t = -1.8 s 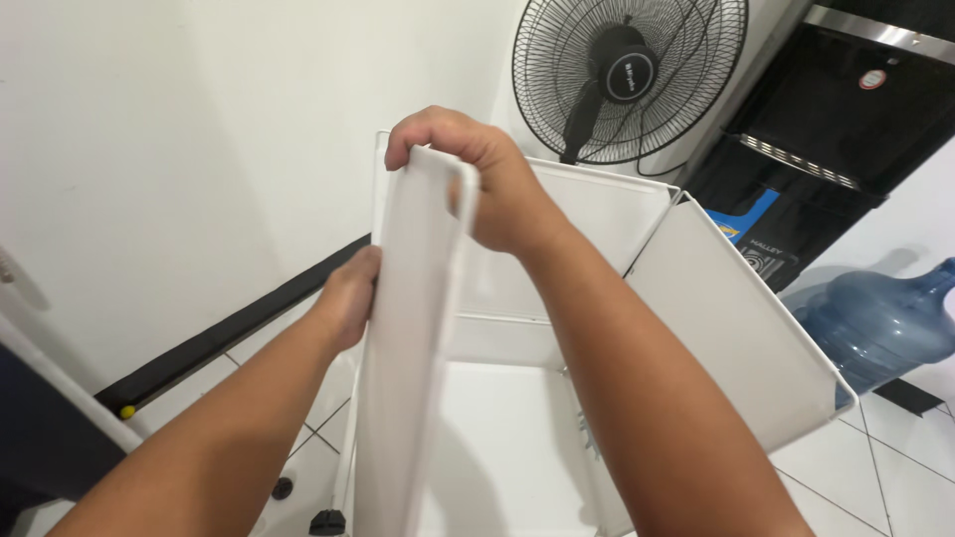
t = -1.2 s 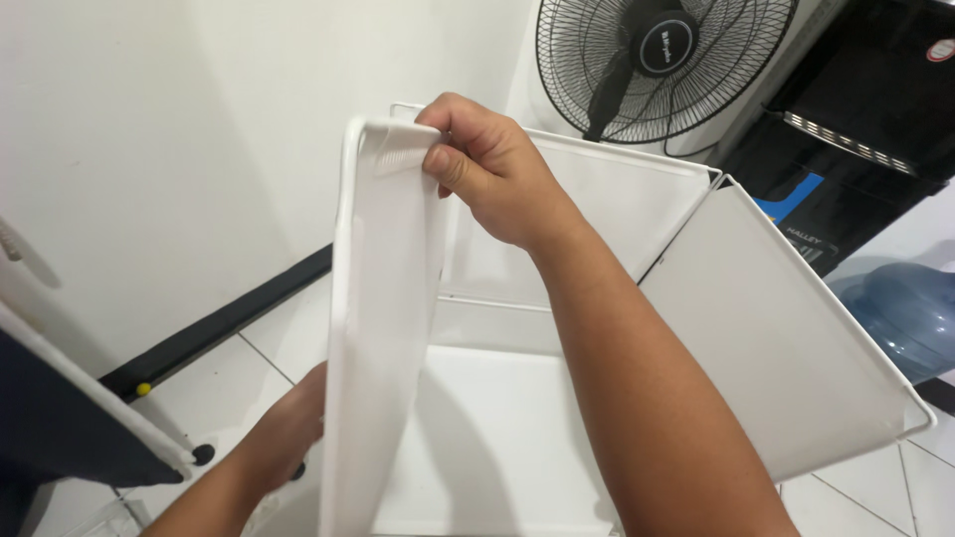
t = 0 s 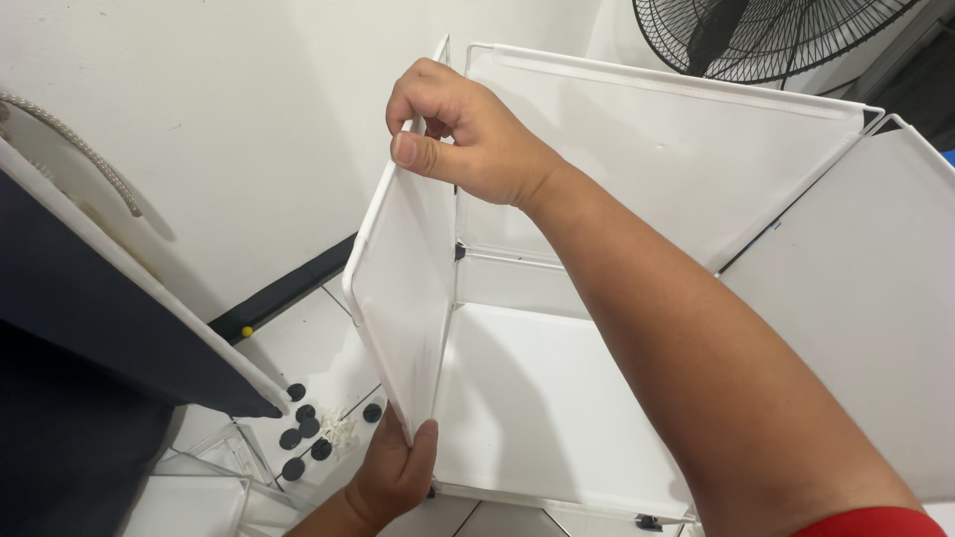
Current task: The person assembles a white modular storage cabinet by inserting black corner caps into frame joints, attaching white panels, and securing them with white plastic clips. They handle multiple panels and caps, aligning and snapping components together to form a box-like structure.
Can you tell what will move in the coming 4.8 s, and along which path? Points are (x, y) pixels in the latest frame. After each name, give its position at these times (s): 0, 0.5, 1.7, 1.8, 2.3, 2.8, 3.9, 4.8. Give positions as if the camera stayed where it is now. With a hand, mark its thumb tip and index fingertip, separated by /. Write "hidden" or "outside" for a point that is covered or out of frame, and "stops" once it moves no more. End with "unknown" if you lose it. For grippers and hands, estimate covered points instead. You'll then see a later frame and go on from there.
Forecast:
white plastic panel: (406, 268) (408, 271) (377, 279) (374, 282) (372, 280) (376, 286) (445, 245) (438, 299)
left hand: (429, 429)/(424, 375) (426, 422)/(426, 378) (402, 421)/(415, 383) (405, 419)/(418, 382) (404, 423)/(417, 388) (437, 491)/(433, 446) (420, 352)/(412, 326) (448, 350)/(414, 223)
right hand: (389, 151)/(405, 146) (384, 166)/(401, 158) (366, 144)/(390, 157) (364, 146)/(389, 161) (358, 155)/(386, 168) (367, 150)/(401, 167) outside outside/(458, 43)

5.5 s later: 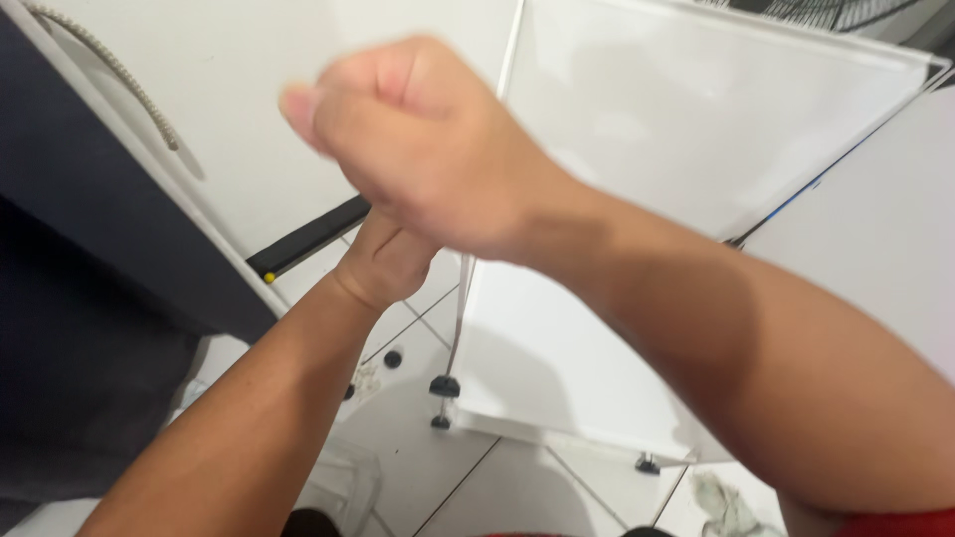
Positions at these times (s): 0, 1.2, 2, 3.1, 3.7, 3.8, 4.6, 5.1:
white plastic panel: (469, 276) (469, 231) (510, 239) stops
white plastic clip: hidden hidden hidden (393, 393) (370, 385) (369, 390) (695, 471) (906, 526)
left hand: (445, 204)/(472, 145) (431, 190)/(459, 189) (293, 454)/(290, 425) outside (235, 513)/(240, 489) (266, 464)/(271, 442) (614, 436)/(636, 443) outside
right hand: (302, 100)/(380, 171) (517, 393)/(521, 396) (448, 461)/(450, 454) (397, 400)/(398, 388) (366, 392)/(371, 390) (365, 396)/(372, 393) (690, 477)/(694, 460) outside/(919, 509)

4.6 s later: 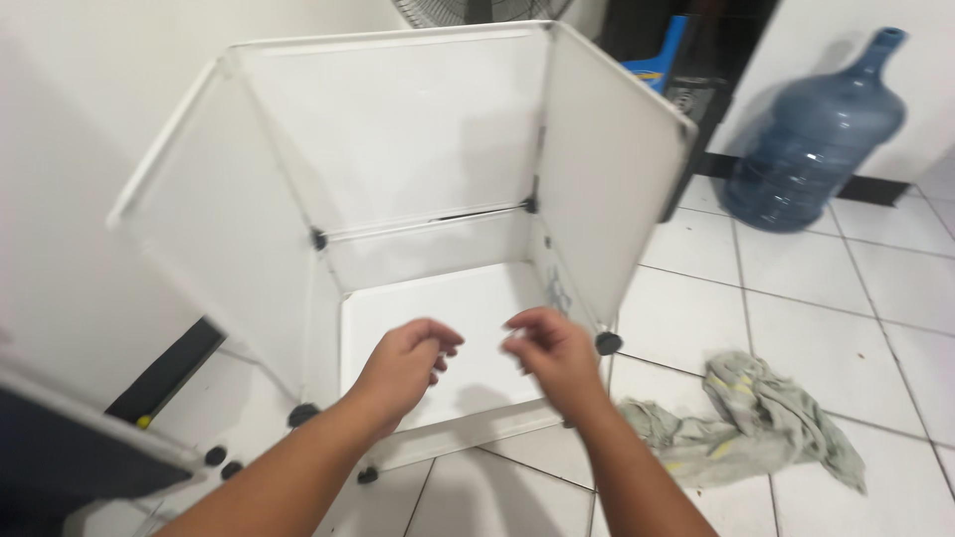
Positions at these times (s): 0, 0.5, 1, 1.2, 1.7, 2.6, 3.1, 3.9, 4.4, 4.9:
white plastic clip: (510, 336) (652, 288) (667, 277) (660, 276) (648, 284) (646, 283) (640, 277) (620, 279) (621, 277) (593, 265)
left hand: (436, 344)/(460, 342) (635, 117)/(686, 75) (663, 123)/(716, 105) (646, 130)/(698, 104) (684, 120)/(694, 105) (677, 125)/(688, 106) (681, 125)/(681, 110) (679, 127)/(687, 111) (672, 122)/(687, 103) (656, 114)/(675, 102)
right hand: (507, 342)/(507, 328) (656, 293)/(655, 272) (674, 283)/(669, 263) (678, 276)/(674, 275) (663, 282)/(650, 274) (655, 275)/(650, 273) (641, 268)/(628, 262) (630, 275)/(624, 273) (619, 278)/(625, 272) (596, 268)/(607, 275)

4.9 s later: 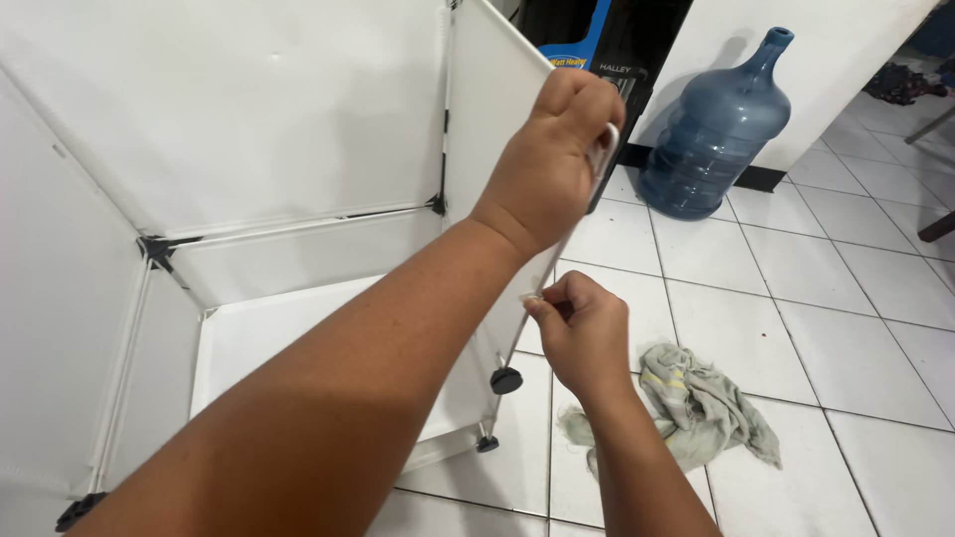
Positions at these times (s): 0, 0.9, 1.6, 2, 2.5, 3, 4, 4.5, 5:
white plastic panel: (60, 276) (60, 276) (60, 276) (60, 276) (60, 276) (24, 178) (224, 6) (297, 14) (297, 14)
white modular cabinet: (306, 251) (306, 251) (306, 251) (306, 251) (306, 251) (364, 235) (314, 257) (403, 308) (403, 308)
white plastic clip: (530, 298) (551, 282) hidden hidden hidden hidden outside (498, 296) (532, 286)
left hand: (594, 134)/(617, 122) (582, 273)/(540, 282) (537, 264)/(525, 266) (541, 229)/(524, 260) (549, 234)/(527, 253) (530, 350)/(501, 335) (8, 370)/outside (494, 292)/(492, 290) (528, 291)/(525, 291)
right hand: (534, 302)/(545, 309) (547, 288)/(549, 291) (532, 287)/(538, 293) (524, 276)/(522, 269) (512, 283)/(518, 287) (549, 327)/(553, 338) (493, 261)/(515, 236) (500, 314)/(509, 290) (527, 301)/(527, 284)

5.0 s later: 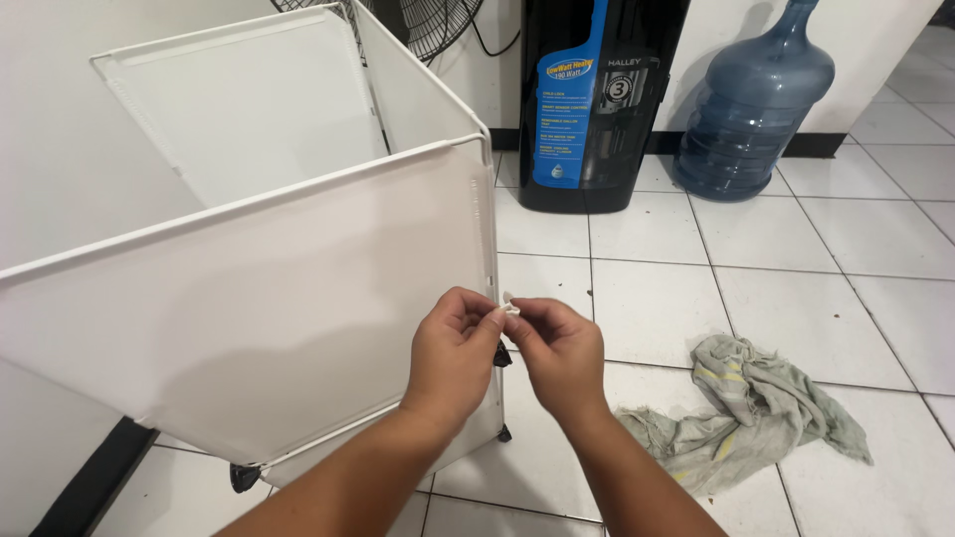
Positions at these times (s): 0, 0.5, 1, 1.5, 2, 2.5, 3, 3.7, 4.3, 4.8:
white plastic clip: (509, 309) (489, 311) (485, 310) (492, 313) (495, 306) (494, 299) (496, 302) (488, 301) (484, 295) (485, 293)
left hand: (500, 313)/(499, 314) (451, 151)/(410, 118) (478, 179)/(464, 177) (474, 180)/(480, 145) (474, 174)/(481, 137) (477, 184)/(493, 140) (462, 200)/(499, 146) (457, 197)/(493, 149) (457, 197)/(461, 175) (463, 203)/(459, 163)
right hand: (508, 323)/(509, 308) (496, 316)/(491, 307) (490, 313)/(494, 313) (494, 312)/(503, 316) (495, 306)/(505, 317) (485, 310)/(497, 312) (482, 311)/(496, 288) (480, 307)/(484, 307) (479, 304)/(475, 303) (481, 297)/(495, 277)

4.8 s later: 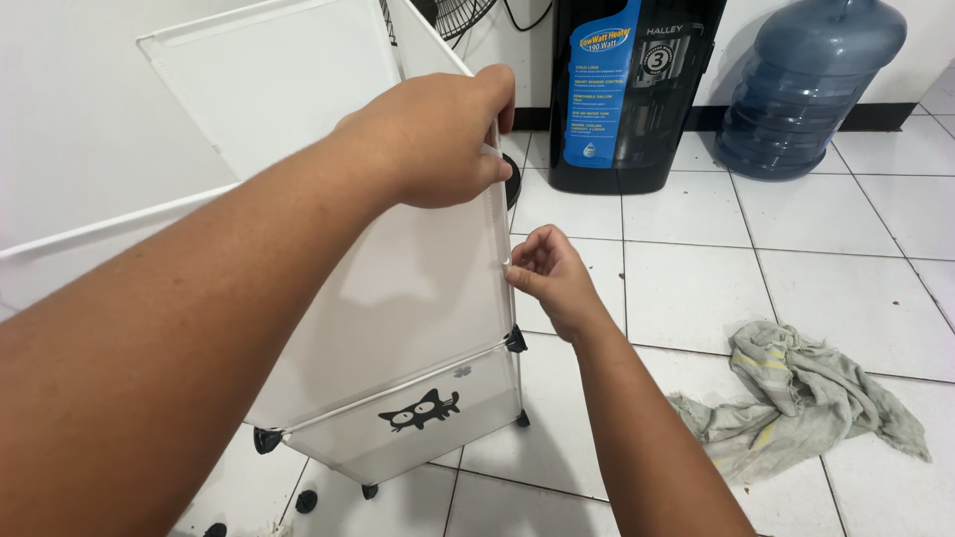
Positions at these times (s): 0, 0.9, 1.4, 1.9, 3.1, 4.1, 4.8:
white plastic panel: (276, 82) (276, 82) (276, 82) (276, 82) (276, 82) (352, 8) (510, 103)
white modular cabinet: (388, 298) (388, 298) (388, 298) (388, 298) (388, 298) (363, 253) (332, 259)
white plastic clip: (507, 265) (471, 291) (471, 291) (471, 291) (471, 291) (342, 326) hidden
white plastic clip: hidden hidden hidden hidden (160, 430) (506, 230) (595, 233)
left hand: (495, 167)/(491, 122) (454, 200)/(464, 163) (295, 211)/(231, 96) (217, 381)/(159, 306) (134, 419)/(185, 396) (349, 142)/(326, 150) (50, 178)/(60, 160)
right hand: (506, 270)/(522, 249) (392, 425)/(399, 411) (289, 491)/(288, 483) outside (148, 422)/(153, 413) (515, 234)/(502, 222) (598, 233)/(594, 225)

